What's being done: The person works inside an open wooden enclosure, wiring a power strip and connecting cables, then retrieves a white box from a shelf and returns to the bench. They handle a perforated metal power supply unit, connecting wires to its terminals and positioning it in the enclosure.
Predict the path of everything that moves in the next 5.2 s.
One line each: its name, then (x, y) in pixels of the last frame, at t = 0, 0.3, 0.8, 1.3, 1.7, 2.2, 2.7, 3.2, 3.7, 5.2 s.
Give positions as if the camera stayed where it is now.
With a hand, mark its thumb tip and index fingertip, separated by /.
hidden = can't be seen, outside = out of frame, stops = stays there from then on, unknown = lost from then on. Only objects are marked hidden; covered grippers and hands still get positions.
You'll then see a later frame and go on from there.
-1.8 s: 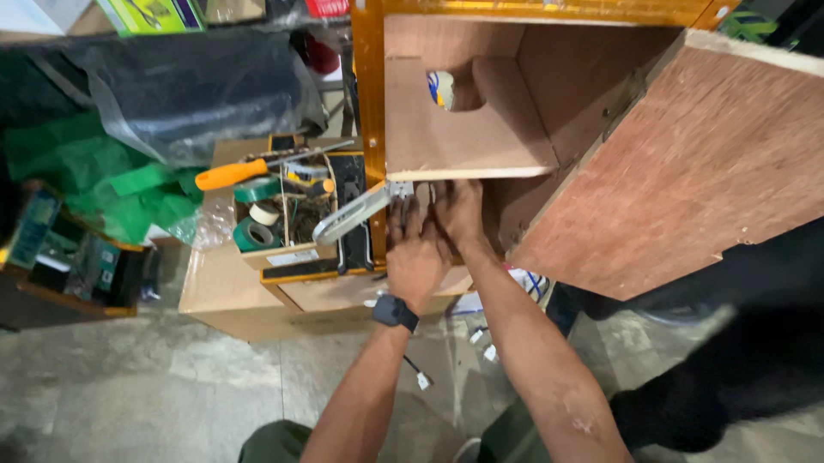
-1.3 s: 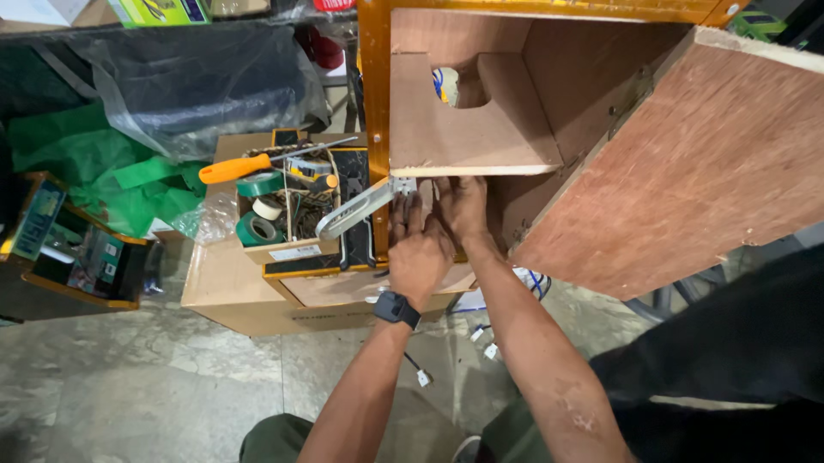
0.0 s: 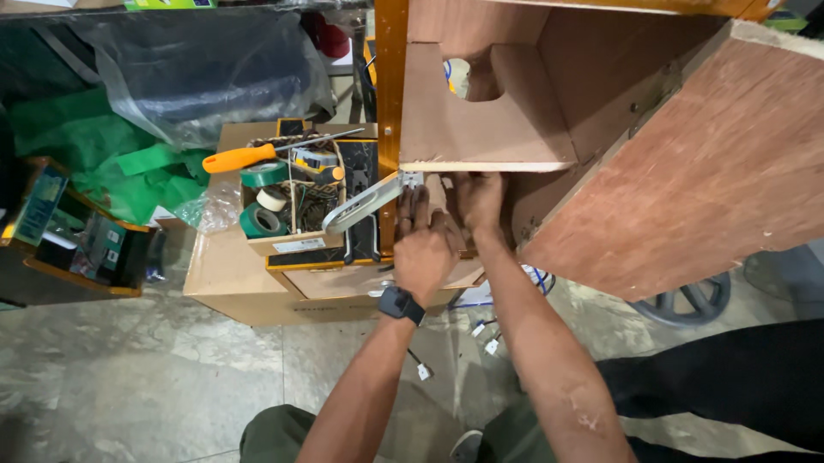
small red screwdriver: hidden hidden hidden hidden (500, 181) (493, 180) (495, 152) (501, 150) (504, 162) (498, 157)
plywood enclosure with orange trim: (512, 144) (512, 144) (512, 144) (512, 144) (512, 144) (503, 132) (494, 98) (499, 98) (507, 116) (506, 115)
left hand: (445, 225)/(438, 213) (443, 224)/(437, 215) (444, 223)/(435, 207) (445, 226)/(437, 209) (472, 267)/(452, 215) (449, 256)/(451, 213) (445, 234)/(452, 208) (451, 221)/(462, 200) (394, 261)/(369, 237) (406, 254)/(400, 249)
right hand: (455, 163)/(456, 157) (449, 167)/(452, 165) (445, 168)/(448, 165) (447, 169)/(447, 169) (526, 173)/(522, 160) (525, 137)/(512, 149) (529, 96)/(513, 114) (543, 85)/(521, 108) (545, 112)/(529, 104) (537, 109)/(521, 110)

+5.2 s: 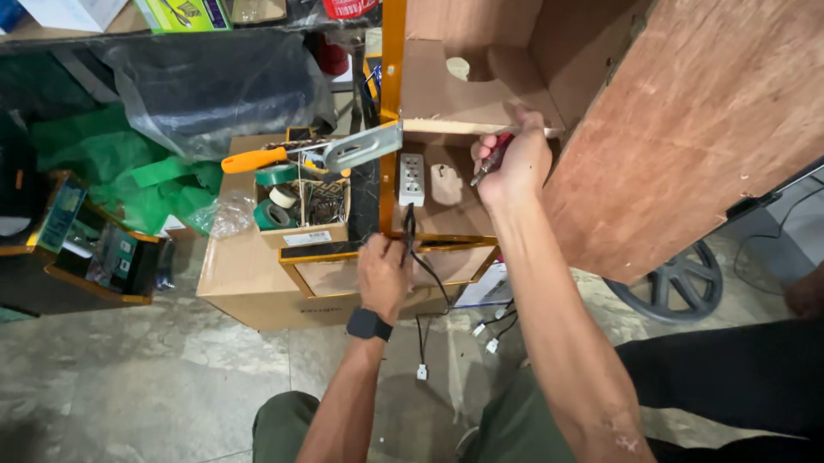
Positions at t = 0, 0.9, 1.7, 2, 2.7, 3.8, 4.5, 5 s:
small red screwdriver: (492, 158) (475, 174) (455, 174) (456, 172) hidden hidden hidden hidden
left hand: (408, 253)/(403, 248) (448, 237)/(453, 214) (456, 244)/(454, 218) (465, 242)/(455, 219) (461, 245)/(459, 217) (460, 236)/(467, 211) stops
right hand: (525, 112)/(511, 114) (467, 177)/(489, 155) (462, 172)/(460, 155) (464, 176)/(460, 157) (467, 174)/(457, 161) (454, 164)/(459, 163) (457, 150)/(458, 143) (446, 153)/(452, 138)

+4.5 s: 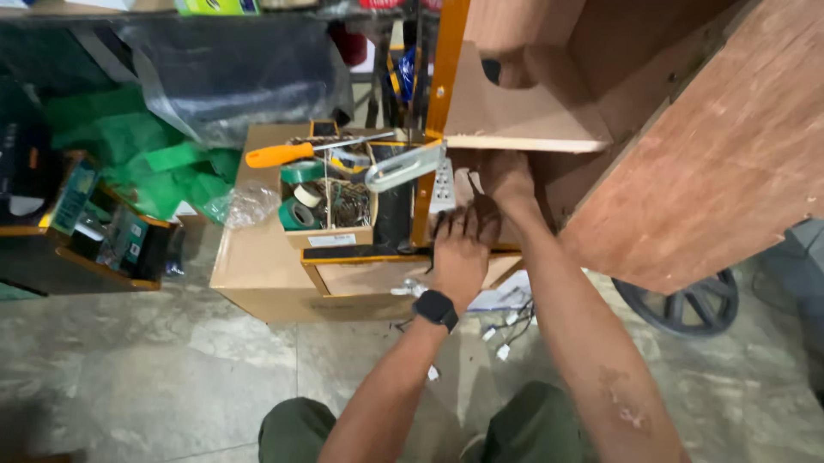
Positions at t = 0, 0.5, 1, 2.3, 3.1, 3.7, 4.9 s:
left hand: (482, 242)/(489, 214) (483, 240)/(491, 214) (481, 241)/(490, 214) (483, 244)/(484, 218) (485, 240)/(492, 216) (487, 238)/(493, 216) (283, 183)/(269, 164)
right hand: (481, 151)/(482, 144) (470, 154)/(476, 139) (481, 168)/(482, 153) (483, 163)/(488, 150) (474, 167)/(482, 166) (468, 175)/(479, 168) (380, 212)/(391, 210)

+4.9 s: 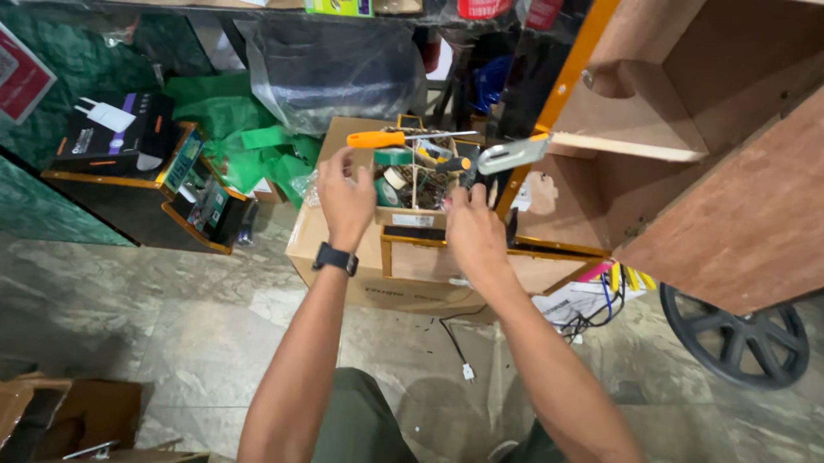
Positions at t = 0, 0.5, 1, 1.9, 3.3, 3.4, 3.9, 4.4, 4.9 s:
orange-handled screwdriver: (397, 138) (401, 141) (396, 143) (623, 215) (600, 178) (601, 179) (593, 176) (585, 166) (599, 170)
white power strip with black cord: (523, 194) (523, 194) (523, 194) (502, 180) stops
left hand: (363, 167)/(353, 149) (368, 140)/(357, 134) (389, 124)/(364, 92) (560, 251)/(558, 212) (557, 230)/(557, 215) stops
right hand: (448, 205)/(457, 205) (444, 212)/(442, 191) (446, 205)/(450, 171) (625, 199)/(646, 163) (619, 196)/(611, 170) (622, 196)/(614, 168) (609, 188)/(615, 166) (588, 167)/(633, 145) (615, 172)/(626, 166)

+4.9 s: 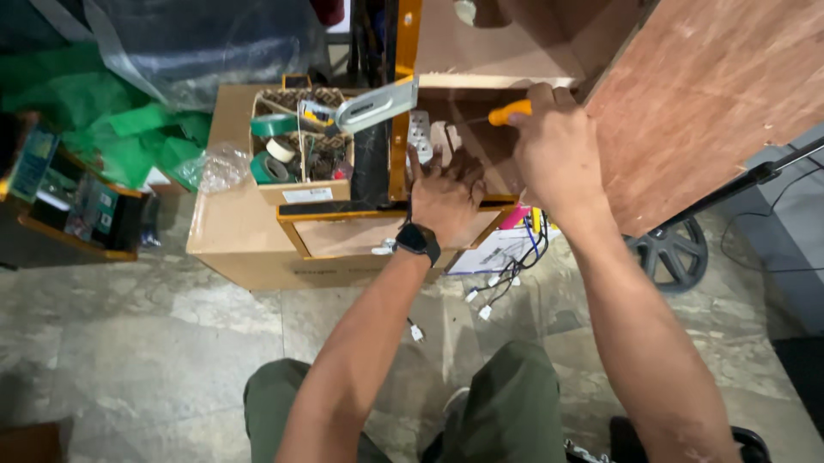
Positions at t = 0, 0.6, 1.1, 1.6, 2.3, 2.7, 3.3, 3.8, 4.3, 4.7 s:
orange-handled screwdriver: (498, 116) (502, 121) (500, 118) (501, 118) (497, 120) (504, 120) (495, 117) (497, 121) (497, 121) (505, 137)
right hand: (517, 116)/(527, 108) (528, 133)/(525, 125) (507, 115)/(531, 103) (517, 115)/(533, 107) (513, 115)/(545, 109) (526, 124)/(538, 109) (516, 125)/(517, 101) (518, 134)/(518, 106) (508, 130)/(525, 106) (523, 151)/(532, 125)

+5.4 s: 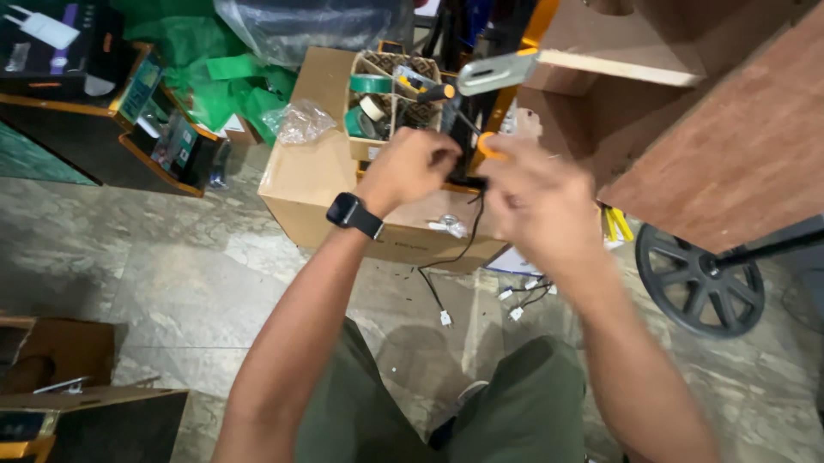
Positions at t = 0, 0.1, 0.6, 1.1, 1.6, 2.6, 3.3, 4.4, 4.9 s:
orange-handled screwdriver: (484, 140) (467, 137) (459, 139) hidden hidden hidden hidden hidden hidden
left hand: (449, 157)/(459, 149) (424, 142)/(430, 133) (416, 159)/(416, 144) (413, 155)/(416, 123) (228, 78)/(211, 36) outside unknown
right hand: (496, 183)/(487, 170) (464, 193)/(455, 179) (443, 178)/(444, 146) (422, 168)/(422, 128) (253, 84)/(227, 41) outside unknown

